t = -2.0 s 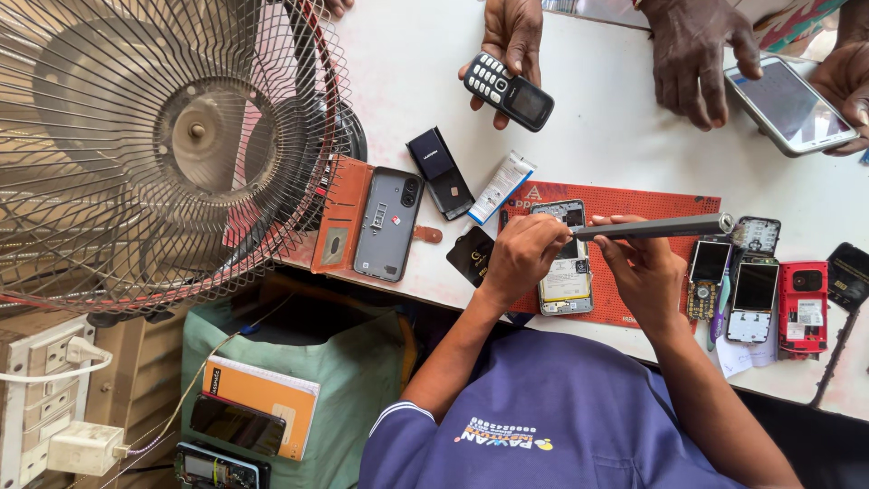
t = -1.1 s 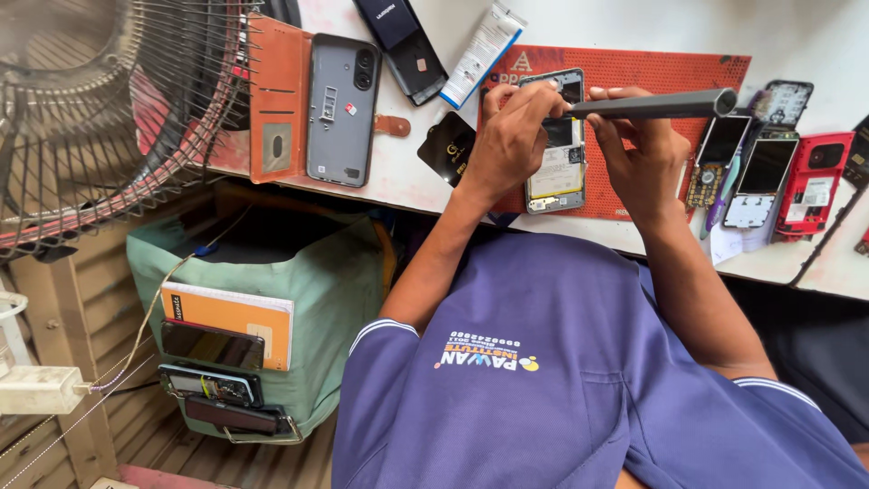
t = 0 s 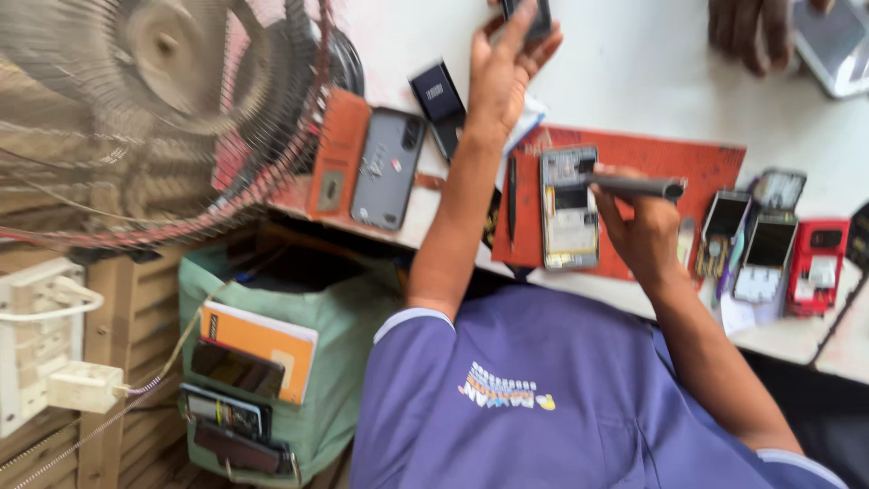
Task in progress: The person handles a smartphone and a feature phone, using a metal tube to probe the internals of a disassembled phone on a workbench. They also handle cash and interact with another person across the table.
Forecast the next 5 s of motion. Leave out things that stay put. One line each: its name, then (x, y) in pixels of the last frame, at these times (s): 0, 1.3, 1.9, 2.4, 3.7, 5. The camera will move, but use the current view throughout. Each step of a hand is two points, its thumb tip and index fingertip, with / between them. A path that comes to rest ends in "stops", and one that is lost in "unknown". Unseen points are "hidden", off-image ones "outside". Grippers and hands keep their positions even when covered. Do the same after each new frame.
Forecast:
grey pen-shaped electric screwdriver: (635, 186) (630, 184) (630, 184) (663, 176) (713, 197) (714, 204)
black keypad feature phone: (527, 14) (517, 139) (529, 147) (533, 150) (531, 155) (546, 153)
left hand: (527, 18)/(515, 9) (521, 176)/(521, 110) (518, 186)/(535, 111) (521, 190)/(538, 113) (533, 187)/(538, 126) (545, 183)/(550, 126)
right hand: (596, 189)/(604, 176) (593, 186)/(601, 171) (593, 187)/(601, 170) (611, 185)/(623, 162) (647, 200)/(664, 189) (648, 206)/(666, 196)

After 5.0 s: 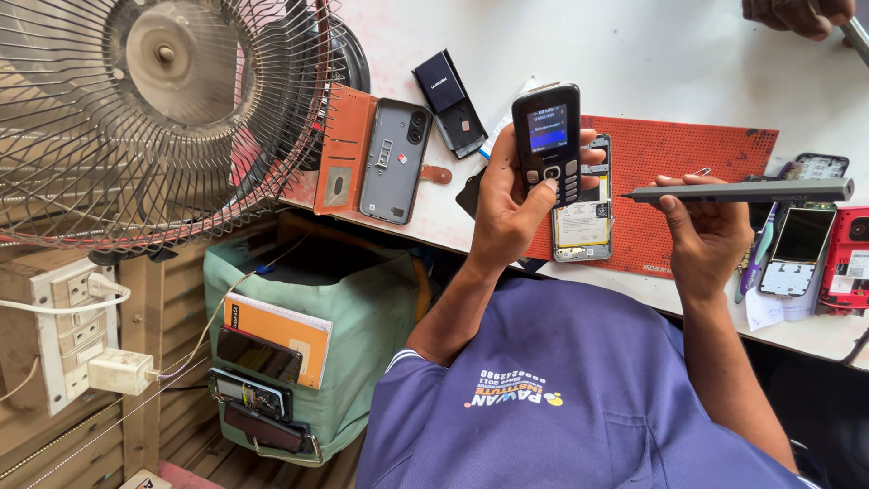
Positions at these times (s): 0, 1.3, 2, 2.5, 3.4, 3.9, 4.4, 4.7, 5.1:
grey pen-shaped electric screwdriver: (740, 193) (736, 190) (741, 192) (717, 188) (738, 193) (740, 186) (724, 190) (714, 212) (708, 229)
black keypad feature phone: (549, 147) (538, 114) hidden hidden hidden hidden hidden hidden hidden
left hand: (551, 176)/(555, 116) (515, 135)/(535, 80) unknown
right hand: (667, 195)/(687, 185) (666, 194)/(686, 181) (671, 195)/(691, 181) (680, 189)/(702, 179) (672, 195)/(692, 184) (669, 193)/(690, 179) (669, 193)/(691, 181) (649, 220)/(670, 199) (646, 232)/(668, 212)

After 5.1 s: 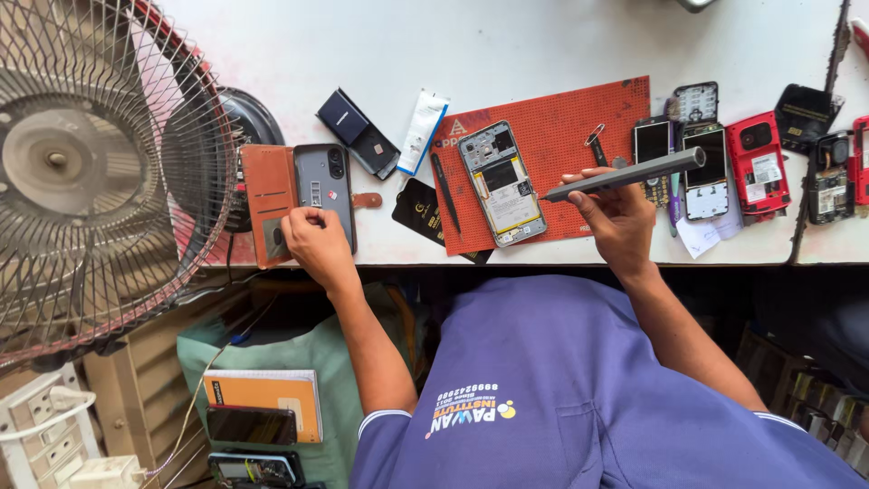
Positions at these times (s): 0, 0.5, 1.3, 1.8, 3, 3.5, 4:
grey pen-shaped electric screwdriver: (625, 177) (639, 178) (631, 192) (615, 173) (540, 148) (537, 152) (512, 164)
left hand: (321, 212)/(318, 219) (360, 210)/(354, 217) (490, 210)/(478, 220) (490, 197)/(475, 204) (478, 178)/(485, 162) (445, 162)/(451, 157) unknown
right hand: (574, 196)/(586, 173) (578, 200)/(591, 177) (552, 212)/(567, 183) (542, 194)/(554, 166) (505, 164)/(505, 146) (501, 167)/(502, 149) (491, 176)/(495, 158)

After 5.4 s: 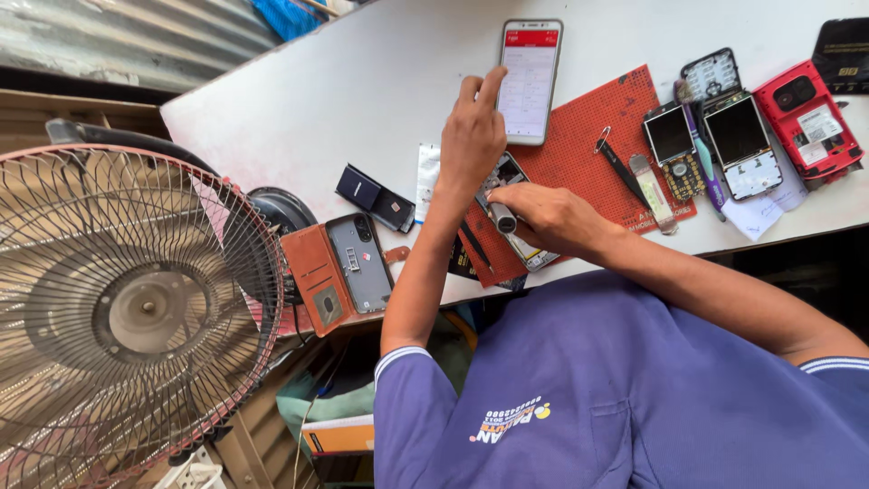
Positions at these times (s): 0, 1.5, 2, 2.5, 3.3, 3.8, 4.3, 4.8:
grey pen-shaped electric screwdriver: (501, 215) (649, 132) (549, 81) (487, 130) (567, 102) (567, 82) (591, 87) (584, 89)
left hand: (490, 112)/(504, 74) (368, 273)/(363, 273) (367, 268)/(363, 276) (410, 247)/(400, 252) (518, 229)/(508, 227) (514, 232)/(498, 227) (502, 231)/(491, 227) (502, 230)/(488, 227)
right hand: (503, 220)/(493, 197) (623, 144)/(634, 130) (561, 103)/(555, 94) (511, 141)/(510, 125) (585, 114)/(578, 110) (590, 97)/(585, 96) (606, 104)/(603, 106) (600, 104)/(600, 108)

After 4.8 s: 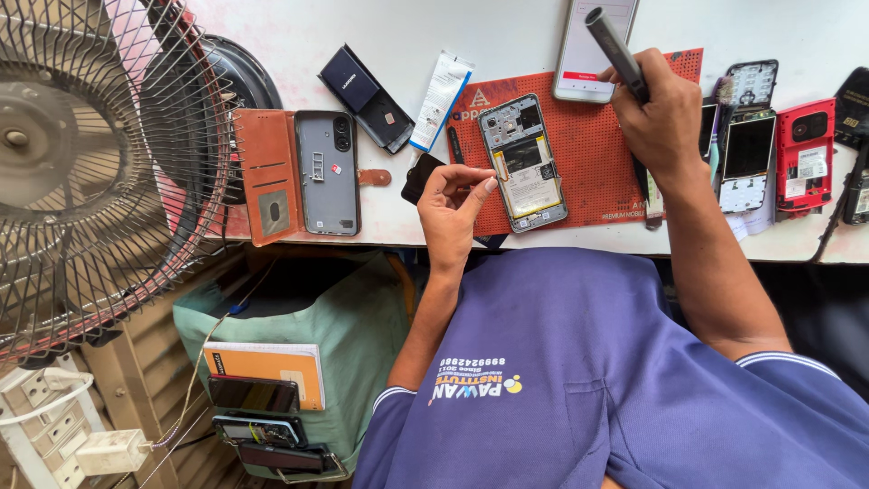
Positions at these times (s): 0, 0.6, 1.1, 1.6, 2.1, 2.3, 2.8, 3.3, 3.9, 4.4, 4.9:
grey pen-shaped electric screwdriver: (618, 57) (618, 92) (628, 105) (625, 116) (571, 115) (564, 119) (562, 123) (554, 128) (545, 132) stops
left hand: (491, 181)/(478, 173) (500, 181)/(487, 179) (504, 183)/(492, 180) (504, 182)/(493, 180) (493, 150)/(493, 140) (487, 157)/(493, 138) (482, 158)/(489, 137) (315, 188)/(306, 183) (317, 174)/(312, 170) (327, 168)/(319, 168) (332, 162)/(321, 156)
right hand: (627, 79)/(626, 84) (572, 132)/(581, 105) (555, 154)/(582, 117) (550, 163)/(582, 126) (514, 139)/(542, 110) (513, 144)/(537, 114) (509, 143)/(532, 115) (507, 140)/(529, 120) (498, 143)/(517, 122) stops

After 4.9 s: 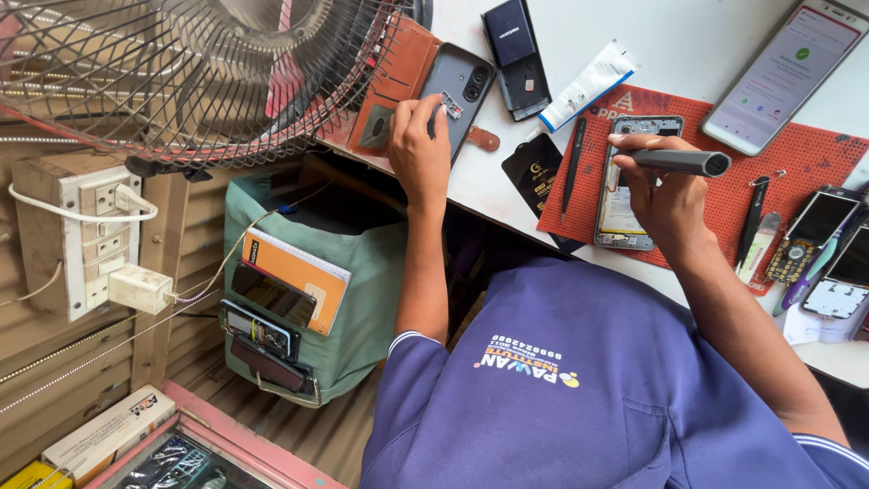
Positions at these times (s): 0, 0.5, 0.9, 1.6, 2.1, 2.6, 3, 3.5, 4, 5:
grey pen-shaped electric screwdriver: (675, 160) (628, 170) (669, 150) (798, 182) (788, 182) (809, 217) (797, 212) (778, 182) (737, 121) (691, 132)
small silver SIM tray: (449, 106) (447, 105) (445, 98) (441, 86) stops
left hand: (443, 110)/(436, 101) (457, 111)/(435, 104) (419, 112)/(420, 100) (441, 103)/(436, 101) (452, 103)/(446, 103) (616, 185)/(603, 174) (618, 185)/(604, 176) (619, 174)/(610, 169) (618, 140)/(622, 132) (574, 137)/(587, 125)
right hand: (619, 157)/(649, 144) (592, 170)/(620, 147) (614, 160)/(634, 138) (709, 174)/(753, 170) (707, 184)/(749, 164) (697, 209)/(756, 183) (687, 208)/(743, 182) (674, 182)/(728, 161) (652, 129)/(695, 114) (627, 136)/(661, 119)

